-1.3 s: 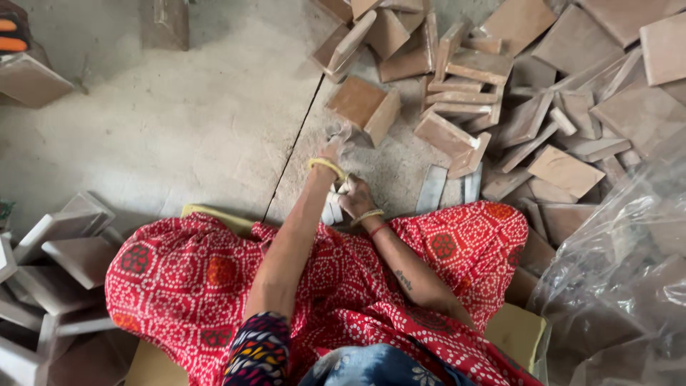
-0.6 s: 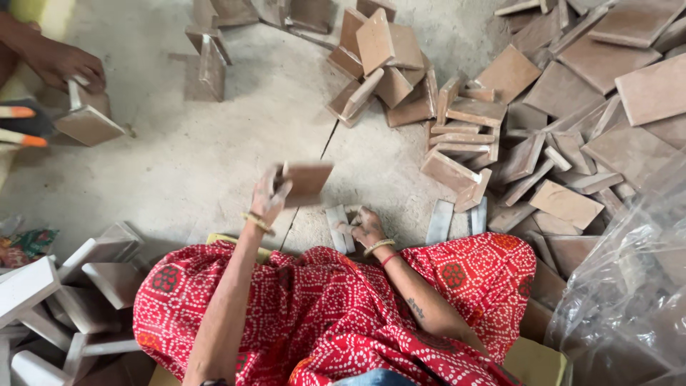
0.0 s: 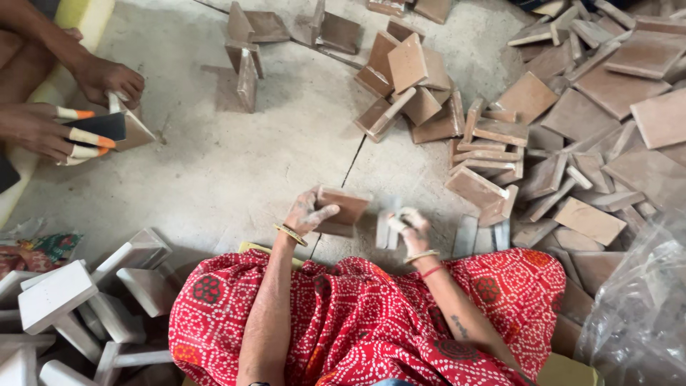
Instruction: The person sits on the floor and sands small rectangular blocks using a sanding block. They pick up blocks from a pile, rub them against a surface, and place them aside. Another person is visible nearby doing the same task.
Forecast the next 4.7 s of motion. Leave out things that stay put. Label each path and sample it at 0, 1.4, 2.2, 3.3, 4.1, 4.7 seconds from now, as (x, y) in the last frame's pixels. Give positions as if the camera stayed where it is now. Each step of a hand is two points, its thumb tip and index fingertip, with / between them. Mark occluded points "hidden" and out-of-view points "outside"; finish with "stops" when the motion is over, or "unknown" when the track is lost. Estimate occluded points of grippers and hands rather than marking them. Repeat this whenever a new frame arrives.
brown T-shaped block: (341, 211) (355, 222) (348, 222) (353, 226) (351, 210) (355, 207)
grey sanding pad: (388, 227) (345, 201) (353, 204) (317, 179) (349, 184) (424, 195)
left hand: (338, 209)/(332, 198) (368, 235)/(363, 219) (361, 232)/(362, 217) (362, 213)/(362, 201) (361, 219)/(360, 201) (359, 215)/(355, 195)
right hand: (391, 220)/(395, 212) (367, 216)/(365, 199) (381, 228)/(369, 209) (353, 205)/(339, 191) (383, 205)/(362, 191) (439, 221)/(429, 202)

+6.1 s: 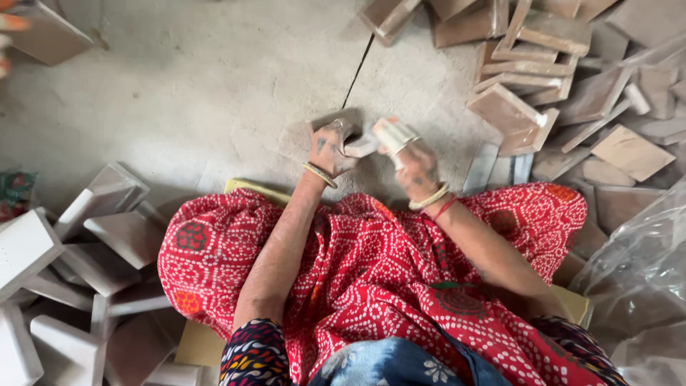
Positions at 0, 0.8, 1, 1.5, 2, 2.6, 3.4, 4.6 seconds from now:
brown T-shaped block: (345, 137) (326, 147) (331, 140) (340, 143) (347, 119) (341, 140) (338, 154) (353, 155)
grey sanding pad: (372, 135) (347, 127) (349, 114) (350, 142) (396, 114) (383, 128) (343, 120) (360, 108)
left hand: (361, 149)/(357, 130) (354, 149)/(357, 110) (351, 151)/(356, 117) (369, 144)/(371, 108) (384, 151)/(341, 80) (355, 150)/(335, 110) (344, 132)/(344, 125) (368, 138)/(370, 116)
right hand: (397, 155)/(385, 136) (366, 144)/(350, 120) (366, 144)/(345, 120) (373, 167)/(359, 146) (402, 126)/(406, 108) (397, 158)/(392, 132) (350, 139)/(348, 123) (355, 127)/(369, 95)

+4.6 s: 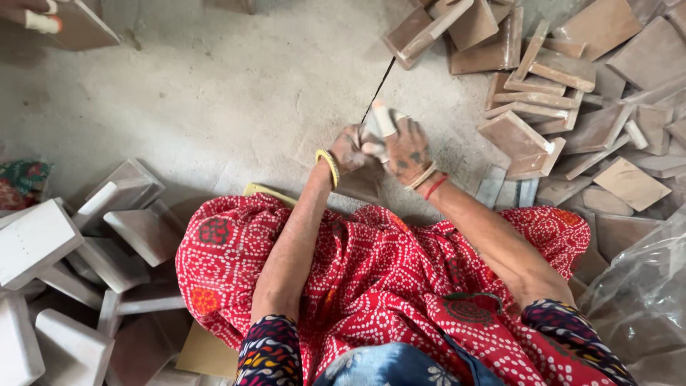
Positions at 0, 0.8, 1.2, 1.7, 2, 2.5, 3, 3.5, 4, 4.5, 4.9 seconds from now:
brown T-shaped block: (363, 169) (359, 171) (354, 178) (355, 179) (367, 162) (366, 156) (366, 156) (370, 141) (359, 148) (359, 153) (369, 154)
grey sanding pad: (374, 124) (363, 118) (346, 117) (350, 121) (423, 149) (405, 132) (387, 127) (375, 128) (362, 129) (350, 149) (365, 133)
left hand: (380, 154)/(382, 133) (372, 163)/(375, 136) (373, 156)/(374, 144) (370, 161)/(368, 148) (368, 167)/(366, 148) (379, 164)/(375, 147) (373, 183)/(376, 146) (371, 160)/(367, 132) (362, 166)/(359, 135) (356, 179)/(351, 164) (361, 185)/(355, 146)
right hand: (367, 142)/(384, 113) (366, 133)/(375, 113) (354, 137)/(366, 126) (363, 138)/(373, 126) (419, 155)/(417, 151) (399, 156)/(391, 149) (386, 146)/(382, 142) (388, 159)/(389, 127) (380, 163)/(382, 142) (378, 166)/(364, 142) (387, 156)/(384, 144)

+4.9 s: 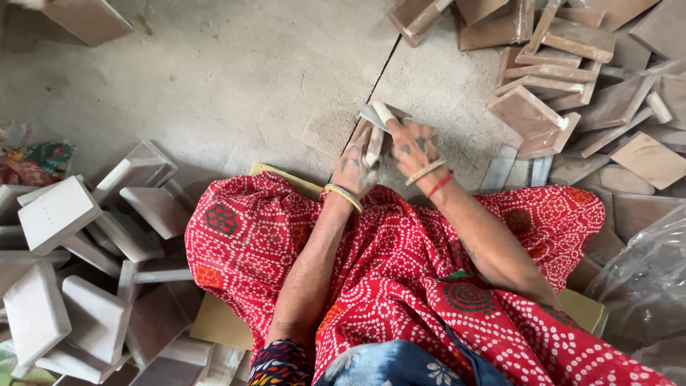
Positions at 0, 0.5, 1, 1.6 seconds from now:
grey sanding pad: (373, 116) (377, 118) (368, 152) (374, 118)
left hand: (369, 168)/(363, 129) (372, 171)/(369, 140) (369, 163)/(365, 144) (371, 163)/(363, 129)
right hand: (395, 139)/(393, 126) (402, 140)/(394, 126) (395, 164)/(382, 146) (393, 148)/(386, 128)

